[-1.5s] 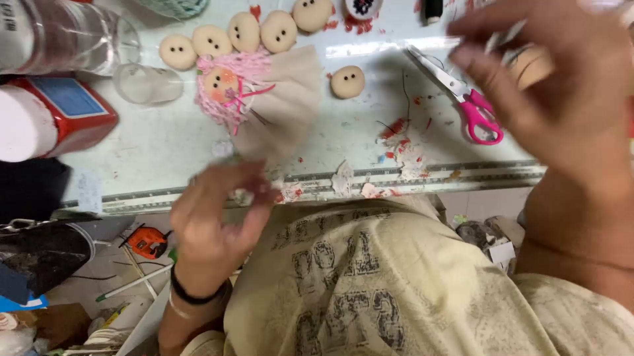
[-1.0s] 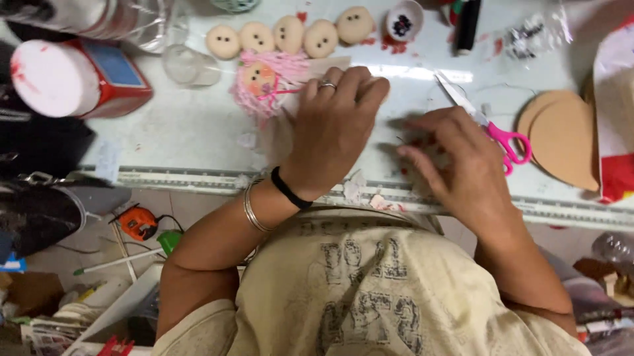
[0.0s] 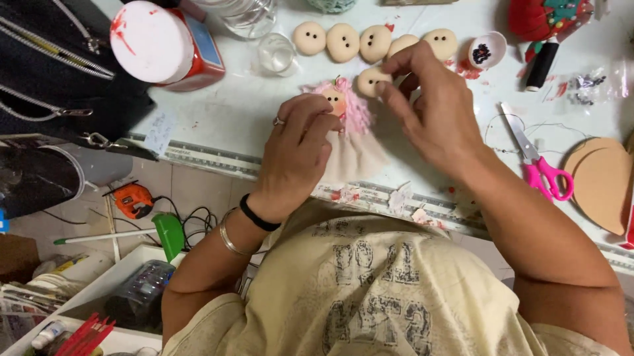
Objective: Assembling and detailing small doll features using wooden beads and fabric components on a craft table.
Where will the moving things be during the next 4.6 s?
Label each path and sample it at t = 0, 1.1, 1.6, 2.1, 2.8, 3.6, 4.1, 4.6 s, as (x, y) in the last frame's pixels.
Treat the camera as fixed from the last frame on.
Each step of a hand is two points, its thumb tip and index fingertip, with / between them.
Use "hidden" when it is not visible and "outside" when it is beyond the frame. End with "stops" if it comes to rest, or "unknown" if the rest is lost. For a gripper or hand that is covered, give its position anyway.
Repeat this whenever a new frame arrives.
pink-haired fabric doll: (342, 129) (396, 138) stops
beige doll head with black eyes: (373, 82) (349, 76) stops
clear plastic container: hidden hidden hidden hidden (518, 127) (432, 181) (445, 173) (224, 87)
left hand: (310, 135)/(333, 127) (421, 206)/(413, 174) (492, 135)/(477, 84) (487, 177)/(474, 13) (430, 165)/(398, 49) (398, 204)/(367, 155) (392, 188)/(375, 150) (248, 126)/(137, 122)

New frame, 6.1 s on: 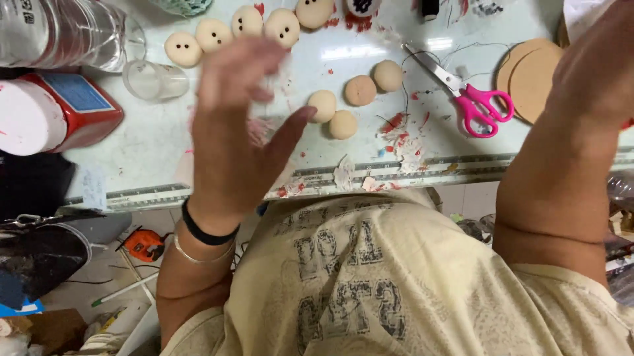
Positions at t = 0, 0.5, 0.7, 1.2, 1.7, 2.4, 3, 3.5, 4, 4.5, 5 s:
plain beige doll head: (343, 125) (343, 125) (343, 125) (343, 125) (343, 125) (343, 109) (342, 111) (342, 107) (340, 136) (349, 144) (342, 134)
plain beige doll head: (361, 91) (375, 87) (374, 82) (365, 78) (356, 75) (362, 75) stops
left hand: (317, 104)/(289, 54) (371, 97)/(365, 73) (377, 90)/(370, 79) (361, 103)/(351, 72) (305, 123)/(327, 85) (333, 128)/(302, 90) (330, 120)/(308, 103) (332, 133)/(312, 100) (341, 142)/(341, 127) (350, 153)/(353, 132) (348, 146)/(348, 112)

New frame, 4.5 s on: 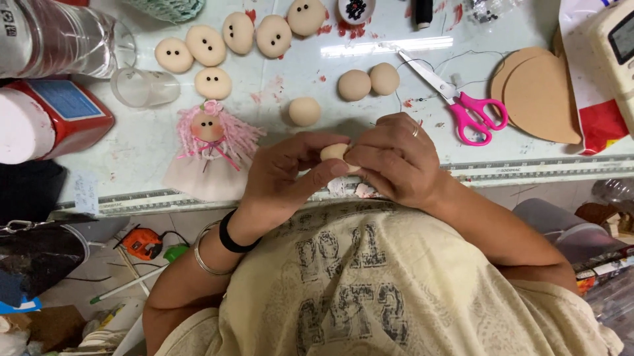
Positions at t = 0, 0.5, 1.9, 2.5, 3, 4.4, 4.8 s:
plain beige doll head: (339, 156) (331, 147) (341, 142) (349, 152) (349, 154) (351, 143) (359, 152)
sewing needle: hidden hidden hidden (376, 128) (374, 129) (389, 114) (373, 136)
left hand: (340, 165)/(343, 144) (338, 159)/(337, 124) (342, 157)/(344, 127) (347, 165)/(350, 138) (348, 166)/(358, 136) (348, 153)/(351, 129) (360, 162)/(359, 137)
right hand: (350, 170)/(351, 151) (338, 172)/(345, 145) (445, 97)/(432, 87) (399, 137)/(391, 137) (384, 132)/(381, 129) (408, 110)/(404, 108) (387, 139)/(383, 131)

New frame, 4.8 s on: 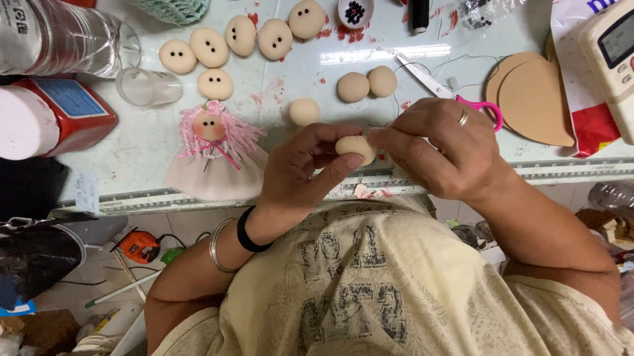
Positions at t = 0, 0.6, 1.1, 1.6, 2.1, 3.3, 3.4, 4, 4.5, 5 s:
plain beige doll head: (356, 150) (359, 149) (354, 147) (357, 150) (350, 142) (352, 158) (344, 164) (346, 167) stops
sewing needle: (369, 134) (370, 130) (371, 126) (371, 128) (394, 112) (397, 166) (392, 163) (366, 147) hidden hidden
left hand: (356, 160)/(355, 136) (362, 160)/(357, 142) (355, 158)/(356, 133) (365, 162)/(355, 149) (352, 154)/(351, 136) (356, 171)/(353, 152) (351, 173)/(349, 158) (355, 177)/(358, 147) (356, 179)/(360, 159) (360, 184)/(359, 162)
right hand: (382, 137)/(379, 129) (382, 145)/(383, 127) (394, 125)/(386, 121) (383, 136)/(385, 127) (416, 102)/(401, 112) (417, 150)/(413, 154) (410, 148)/(406, 148) (379, 152)/(370, 147) (375, 147)/(366, 151) (372, 172)/(368, 155)

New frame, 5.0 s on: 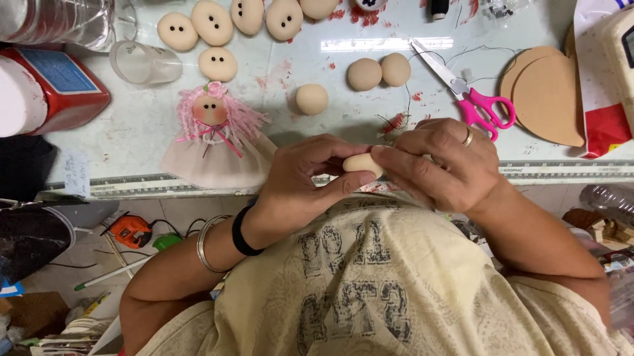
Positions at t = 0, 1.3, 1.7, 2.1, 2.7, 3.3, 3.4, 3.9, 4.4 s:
plain beige doll head: (312, 99) (312, 99) (312, 99) (312, 99) (312, 99) (317, 110) (327, 125) (329, 134) (308, 104)
plain beige doll head: (363, 165) (357, 158) (353, 154) (351, 147) (346, 148) (345, 108) (345, 108) (345, 108) (345, 119)
left hand: (370, 178)/(369, 155) (371, 174)/(369, 152) (364, 170)/(363, 140) (358, 165)/(357, 136) (351, 175)/(344, 135) (327, 124)/(316, 97) (336, 135)/(320, 101) (330, 139)/(317, 106) (316, 117)/(303, 97)
right hand: (385, 166)/(380, 149) (375, 157)/(373, 140) (378, 152)/(378, 137) (429, 132)/(401, 134) (354, 158)/(365, 135) (354, 153)/(380, 102) (345, 159)/(367, 107) (334, 154)/(347, 112) (345, 134)/(355, 107)

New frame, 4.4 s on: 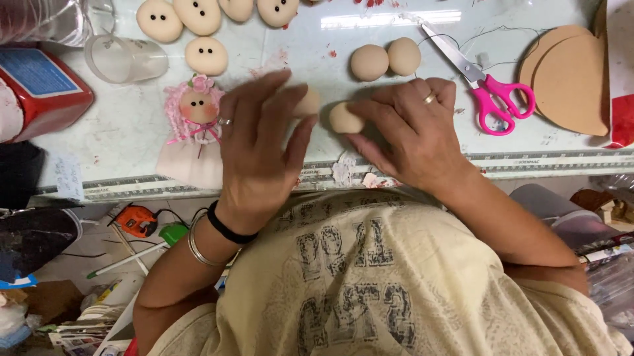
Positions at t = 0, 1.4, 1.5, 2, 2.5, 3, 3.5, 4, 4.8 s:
plain beige doll head: (347, 118) (347, 149) (352, 121) (345, 102) stops
plain beige doll head: (369, 62) (369, 62) (369, 62) (368, 63) (351, 141) (390, 111) (379, 103) stops
plain beige doll head: (403, 56) (403, 56) (403, 56) (403, 56) (403, 56) (403, 56) (403, 54) (379, 116) (405, 92)
left hand: (315, 115)/(300, 95) (349, 169)/(335, 121) (342, 170)/(317, 113) (332, 142)/(318, 127) (365, 152)/(366, 132) (361, 165)/(356, 122) (337, 133)/(331, 112) (376, 123)/(379, 95) (313, 107)/(299, 78)
right hand: (348, 132)/(358, 103) (353, 157)/(360, 131) (354, 131)/(366, 103) (355, 78)/(380, 34) (360, 161)/(367, 127) (377, 130)/(395, 97) (389, 64)/(423, 36) (367, 130)/(393, 89) (399, 118)/(422, 62)

